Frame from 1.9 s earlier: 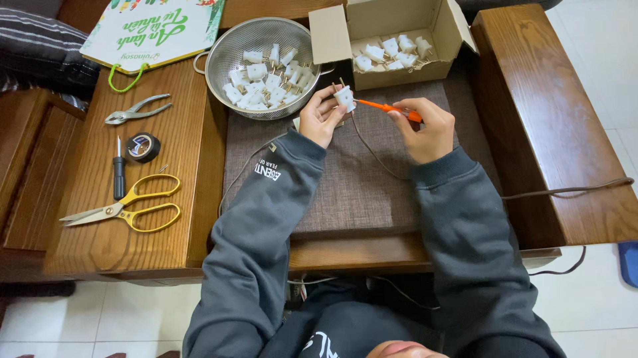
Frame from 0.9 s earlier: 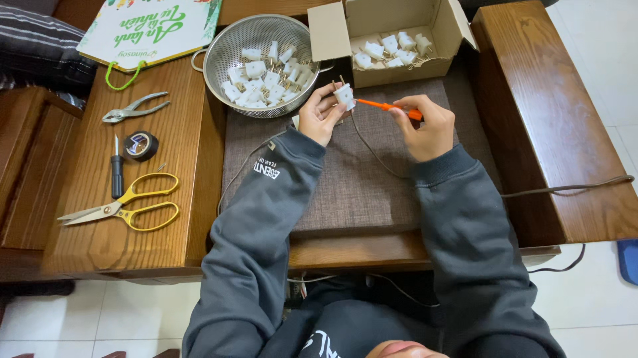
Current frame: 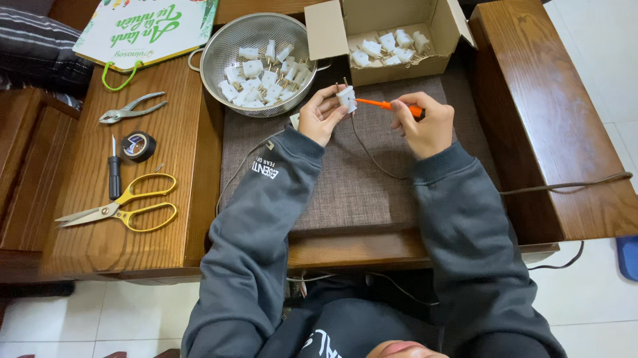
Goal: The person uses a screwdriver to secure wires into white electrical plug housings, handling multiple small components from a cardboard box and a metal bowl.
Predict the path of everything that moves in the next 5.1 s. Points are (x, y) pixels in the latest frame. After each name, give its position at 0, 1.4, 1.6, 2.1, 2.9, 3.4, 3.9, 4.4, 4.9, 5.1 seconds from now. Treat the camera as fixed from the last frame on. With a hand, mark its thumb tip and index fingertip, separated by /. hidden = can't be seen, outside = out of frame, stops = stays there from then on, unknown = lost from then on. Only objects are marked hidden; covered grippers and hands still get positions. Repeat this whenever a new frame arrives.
orange screwdriver: (389, 105) (390, 109) (389, 108) (389, 105) (388, 106) (388, 109) (391, 106) (392, 105) (395, 108) (403, 105)
white plug housing half: (346, 98) (349, 103) (348, 101) (348, 101) (347, 101) (346, 100) (349, 103) (349, 104) (352, 109) (356, 115)
brown power cord with metal prongs: (372, 157) (369, 158) (370, 158) (369, 157) (369, 157) (369, 157) (368, 159) (367, 160) (366, 163) (366, 168)
left hand: (348, 106)/(341, 83) (354, 111)/(349, 89) (350, 108)/(345, 86) (347, 106)/(344, 84) (346, 106)/(343, 83) (349, 106)/(342, 84) (352, 108)/(345, 85) (353, 111)/(345, 90) (358, 117)/(349, 97) (362, 122)/(353, 105)
right hand: (392, 101)/(394, 104) (394, 102)/(396, 105) (390, 103)/(394, 102) (391, 101)/(399, 100) (387, 105)/(392, 102) (395, 104)/(398, 105) (401, 98)/(402, 89) (401, 98)/(404, 90) (410, 94)/(409, 92) (422, 92)/(418, 91)

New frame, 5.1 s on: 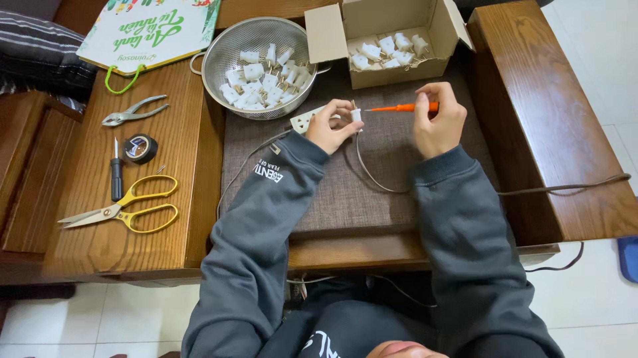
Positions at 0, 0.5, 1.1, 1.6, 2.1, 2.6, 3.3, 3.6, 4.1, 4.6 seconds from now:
orange screwdriver: (403, 107) (403, 104) (423, 105) stops
white plug housing half: (356, 117) (358, 123) (358, 121) (363, 123) (362, 126) (353, 112) (360, 131) (364, 130) stops
left hand: (362, 124)/(353, 107) (363, 128)/(357, 110) (364, 130)/(358, 110) (364, 133)/(361, 112) (365, 134)/(364, 115) (354, 116)/(349, 96) (360, 124)/(357, 116) (360, 126)/(360, 109) stops
right hand: (421, 94)/(418, 93) (409, 107)/(414, 100) (358, 127)/(355, 109) (362, 126)/(362, 114) (364, 126)/(363, 118) (360, 126)/(361, 113) (363, 137)/(362, 108) (370, 124)/(364, 109) (359, 135)/(360, 112) (361, 137)/(363, 115)

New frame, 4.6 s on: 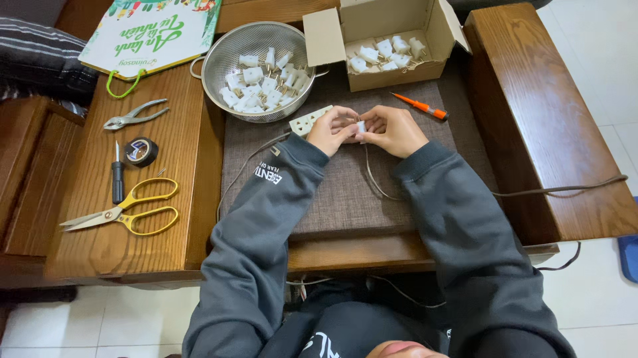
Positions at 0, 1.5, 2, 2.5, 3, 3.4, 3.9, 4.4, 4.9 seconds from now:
orange screwdriver: (420, 105) (386, 90) (365, 100) (365, 103) (361, 108) (382, 93) (379, 106) (380, 105) (384, 103)
white plug housing half: (361, 127) (352, 118) (356, 120) (359, 119) (356, 119) (341, 101) stops
brown power cord with metal prongs: (371, 176) (369, 167) (369, 169) (369, 170) (368, 169) (370, 148) stops
left hand: (357, 125)/(355, 111) (351, 120)/(349, 96) (354, 121)/(351, 98) (354, 121)/(348, 107) (361, 124)/(353, 106) (343, 108)/(337, 87) (338, 105)/(332, 85) (341, 108)/(334, 87) (343, 109)/(335, 90)
right hand: (359, 139)/(361, 117) (396, 100)/(397, 93) (373, 108)/(369, 102) (371, 111)/(367, 104) (365, 116)/(365, 104) (389, 94)/(384, 87) (382, 103)/(384, 102) (383, 102)/(388, 101) (394, 91)/(394, 98)

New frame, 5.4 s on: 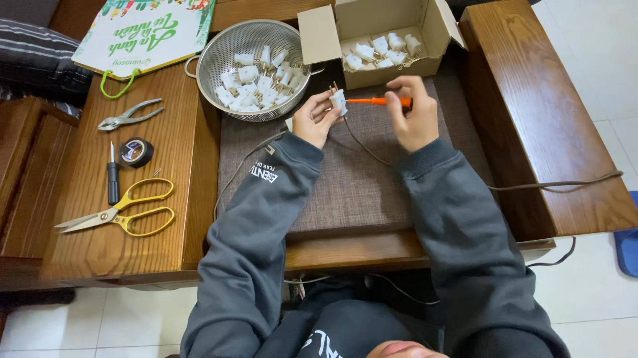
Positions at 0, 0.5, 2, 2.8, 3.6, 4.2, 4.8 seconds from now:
white plug housing half: (338, 101) (343, 106) (333, 116) (343, 119) (342, 127) (350, 127) (348, 129)
white plug housing half: hidden hidden (387, 105) (381, 107) (379, 115) (384, 110) hidden
left hand: (341, 108)/(332, 90) (343, 111)/(337, 92) (328, 110)/(342, 102) (343, 119)/(346, 105) (344, 126)/(350, 116) (343, 124)/(358, 114) (336, 128)/(359, 120)
right hand: (390, 92)/(390, 85) (395, 95)/(399, 88) (392, 107)/(386, 92) (385, 107)/(384, 91) (378, 116)/(376, 105) (387, 111)/(381, 96) (381, 120)/(377, 114)

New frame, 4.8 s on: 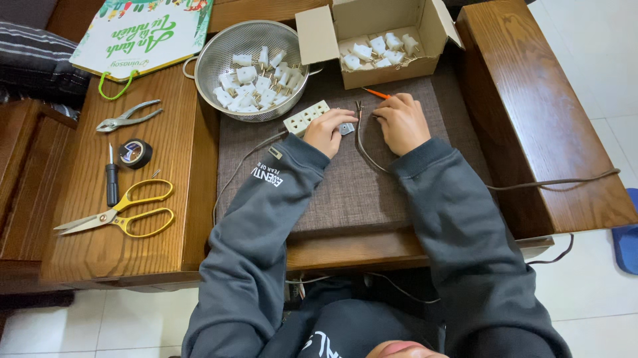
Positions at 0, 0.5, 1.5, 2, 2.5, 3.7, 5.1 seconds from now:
left hand: (334, 127)/(357, 120) (339, 126)/(356, 121) (349, 128)/(358, 121) stops

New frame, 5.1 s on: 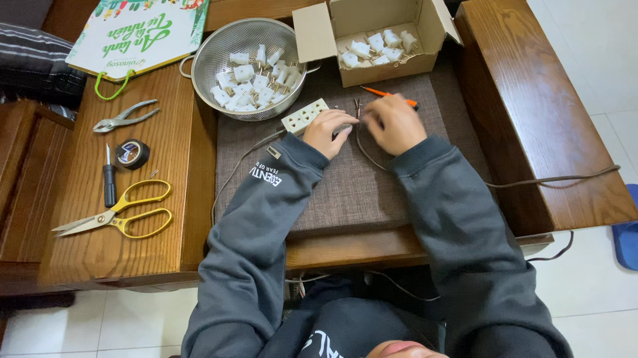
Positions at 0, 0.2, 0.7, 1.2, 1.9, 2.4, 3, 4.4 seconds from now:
orange screwdriver: (387, 95) (387, 95) (387, 95) (387, 95) (387, 95) (387, 95) (382, 96) (366, 99)
brown power cord with metal prongs: (362, 150) (363, 151) (368, 161) (340, 121) (362, 132) (353, 148) (356, 138) (352, 150)
left hand: (350, 127)/(358, 121) (345, 123)/(352, 118) (341, 117)/(348, 113) (338, 102)/(343, 100) (309, 90)/(318, 83) (313, 91)/(314, 79) (318, 95)/(321, 87) (333, 105)/(335, 100)
right hand: (369, 119)/(367, 113) (356, 134)/(357, 126) (357, 143)/(362, 133) (345, 135)/(339, 130) (410, 160)/(408, 152) (389, 172)/(395, 168) (403, 98)/(409, 96) (378, 96)/(377, 90)

